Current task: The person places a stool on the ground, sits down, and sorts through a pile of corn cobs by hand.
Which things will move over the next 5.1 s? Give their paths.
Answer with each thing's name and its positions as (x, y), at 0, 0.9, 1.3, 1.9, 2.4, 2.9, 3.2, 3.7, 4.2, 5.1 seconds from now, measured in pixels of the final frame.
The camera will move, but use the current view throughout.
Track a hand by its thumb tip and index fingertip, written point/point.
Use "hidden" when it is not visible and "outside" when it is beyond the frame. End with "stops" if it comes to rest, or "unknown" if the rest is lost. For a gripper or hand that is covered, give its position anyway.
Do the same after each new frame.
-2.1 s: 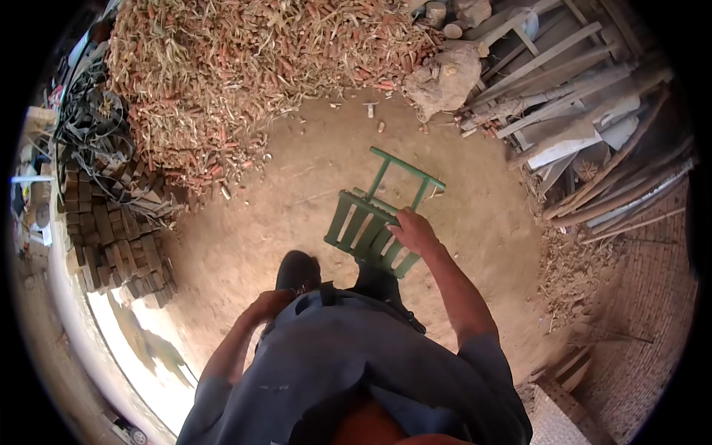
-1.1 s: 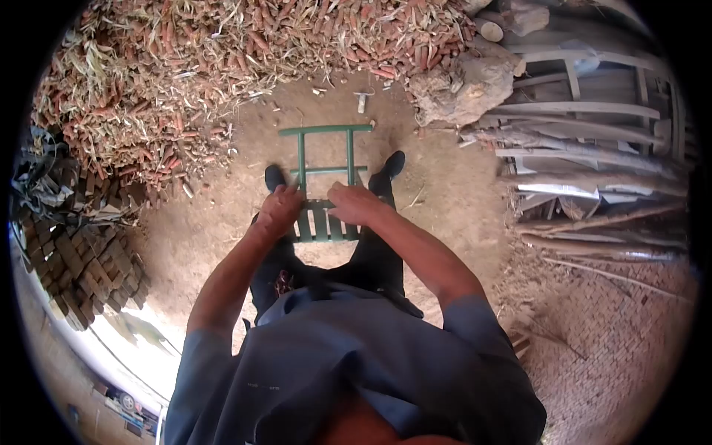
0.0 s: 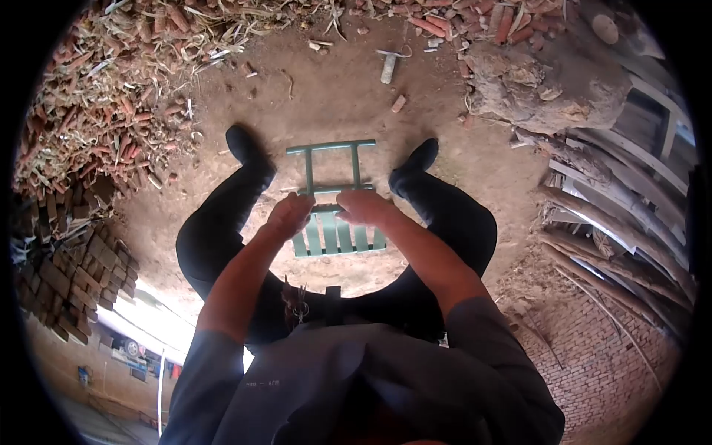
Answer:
green slatted folding stool: (334, 202) (331, 165) (327, 170) (338, 168) stops
pale whitish corn cob: (388, 69) (388, 69) (388, 69) (388, 69) (388, 69) (381, 60) (379, 60) (397, 49) (422, 40) hidden
left hand: (312, 212)/(309, 210) (310, 196)/(304, 194) (308, 209)/(305, 202) (318, 155)/(316, 133) (343, 70)/(354, 38) (319, 75)/(326, 41) (325, 72)/(333, 40) (326, 79)/(320, 47) (297, 68)/(283, 45) (290, 71)/(288, 40)
right hand: (337, 217)/(343, 207) (334, 210)/(339, 197) (343, 198)/(345, 187) (359, 117)/(357, 111) (396, 100)/(398, 104) (378, 68)/(389, 61) (378, 60)/(389, 54) (397, 50)/(400, 50) (430, 60)/(429, 61) (385, 85)/(390, 80)

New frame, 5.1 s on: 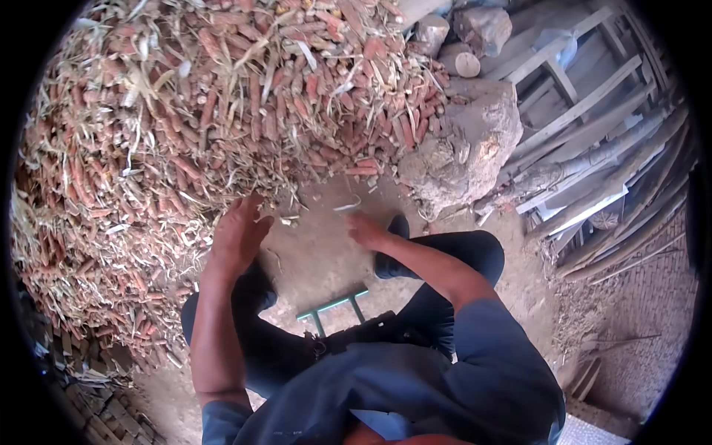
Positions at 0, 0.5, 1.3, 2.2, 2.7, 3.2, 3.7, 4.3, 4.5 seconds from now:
bunch of pale and red corn cobs with husk: hidden hidden hidden (257, 175) (263, 183) (275, 184) (282, 186) (293, 182) (294, 174)
left hand: (267, 222)/(261, 201) (278, 217)/(274, 198) (280, 218)/(275, 195) (269, 176)/(277, 175) (274, 181)/(275, 179) (288, 184)/(285, 182) (295, 187)/(293, 184) (306, 186)/(308, 189) (305, 179)/(309, 188)
right hand: (348, 232)/(350, 226) (382, 156)/(387, 144) (390, 140)/(409, 124) (323, 145)/(336, 123) (405, 119)/(421, 120) (400, 117)/(433, 113) (400, 120)/(427, 116) (396, 119)/(423, 113) (389, 116)/(416, 114)

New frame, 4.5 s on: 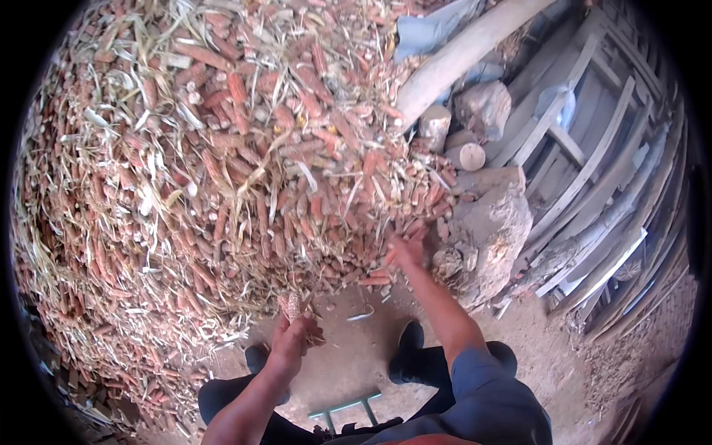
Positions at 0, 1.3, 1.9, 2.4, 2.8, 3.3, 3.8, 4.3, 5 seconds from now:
bunch of pale and red corn cobs with husk: (294, 308) (270, 315) (317, 356) hidden hidden hidden hidden hidden hidden
left hand: (303, 314)/(309, 320) (278, 313)/(280, 303) (321, 360)/(302, 342) (300, 336)/(285, 317) (300, 344)/(285, 325) (304, 348)/(294, 330) (335, 355)/(326, 335) (317, 348)/(312, 321) (312, 349)/(307, 315)
right hand: (393, 234)/(421, 225) (275, 343)/(278, 324) (314, 346)/(310, 354) (384, 128)/(378, 131) (353, 364)/(356, 362) (350, 365)/(358, 360) (337, 358)/(345, 356) (348, 325)/(354, 316) (391, 249)/(406, 231)

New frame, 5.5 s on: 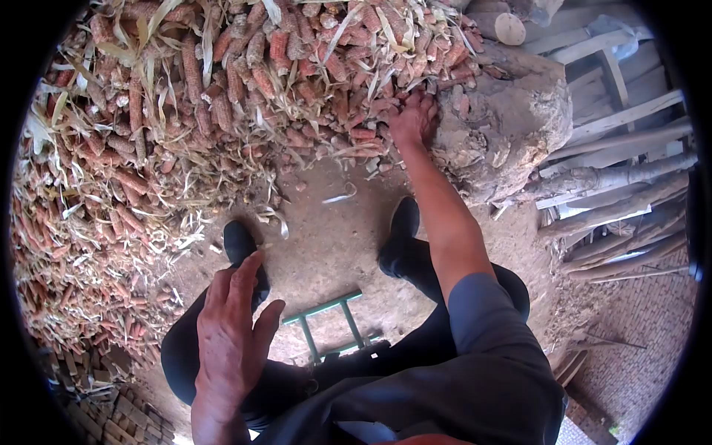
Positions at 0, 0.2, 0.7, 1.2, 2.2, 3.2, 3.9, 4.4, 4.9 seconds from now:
right hand: (394, 105)/(419, 90) (390, 108)/(413, 98) (380, 106)/(409, 96) (376, 99)/(408, 101) (363, 101)/(366, 106) (369, 141)/(380, 138) (364, 114)/(391, 112) (365, 114)/(373, 118) (363, 117)/(370, 117)

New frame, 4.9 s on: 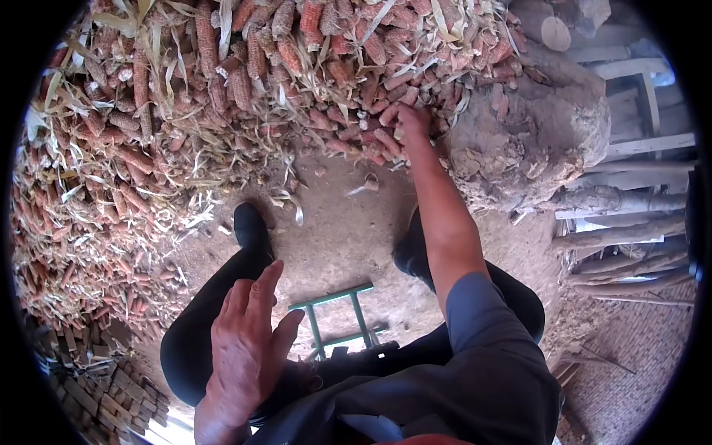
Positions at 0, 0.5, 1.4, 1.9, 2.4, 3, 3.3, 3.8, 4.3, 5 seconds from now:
handful of reddish corn cobs: (400, 129) (394, 138) (373, 158) hidden hidden hidden hidden hidden hidden hidden
left hand: (294, 320)/(275, 265) (284, 323)/(270, 271) (293, 321)/(272, 280) (284, 319)/(257, 285) (268, 295)/(239, 263) (268, 309)/(244, 268) (267, 303)/(244, 257) (281, 302)/(261, 250) (284, 303)/(267, 251) (289, 300)/(268, 251)
right hand: (395, 104)/(401, 105) (386, 145)/(402, 124) (362, 166)/(365, 166) unknown

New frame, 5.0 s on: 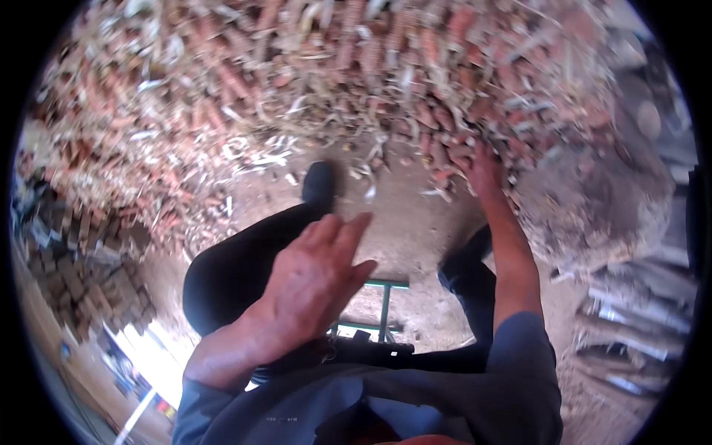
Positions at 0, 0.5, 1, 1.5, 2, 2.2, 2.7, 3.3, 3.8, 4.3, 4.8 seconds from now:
handful of reddish corn cobs: (476, 154) (474, 160) (432, 219) hidden hidden hidden hidden hidden hidden hidden hidden
short red corn cob: hidden hidden hidden hidden hidden hidden hidden hidden (494, 146) (478, 159) (476, 158)
left hand: (366, 267)/(368, 214) (384, 272)/(377, 228) (397, 273)/(398, 227) (391, 260)/(385, 215) (362, 257)/(359, 213) (366, 267)/(367, 222) (373, 270)/(387, 217) (381, 277)/(395, 224) stops
right hand: (457, 159)/(474, 138) (464, 166)/(482, 151) (422, 211)/(423, 217) unknown

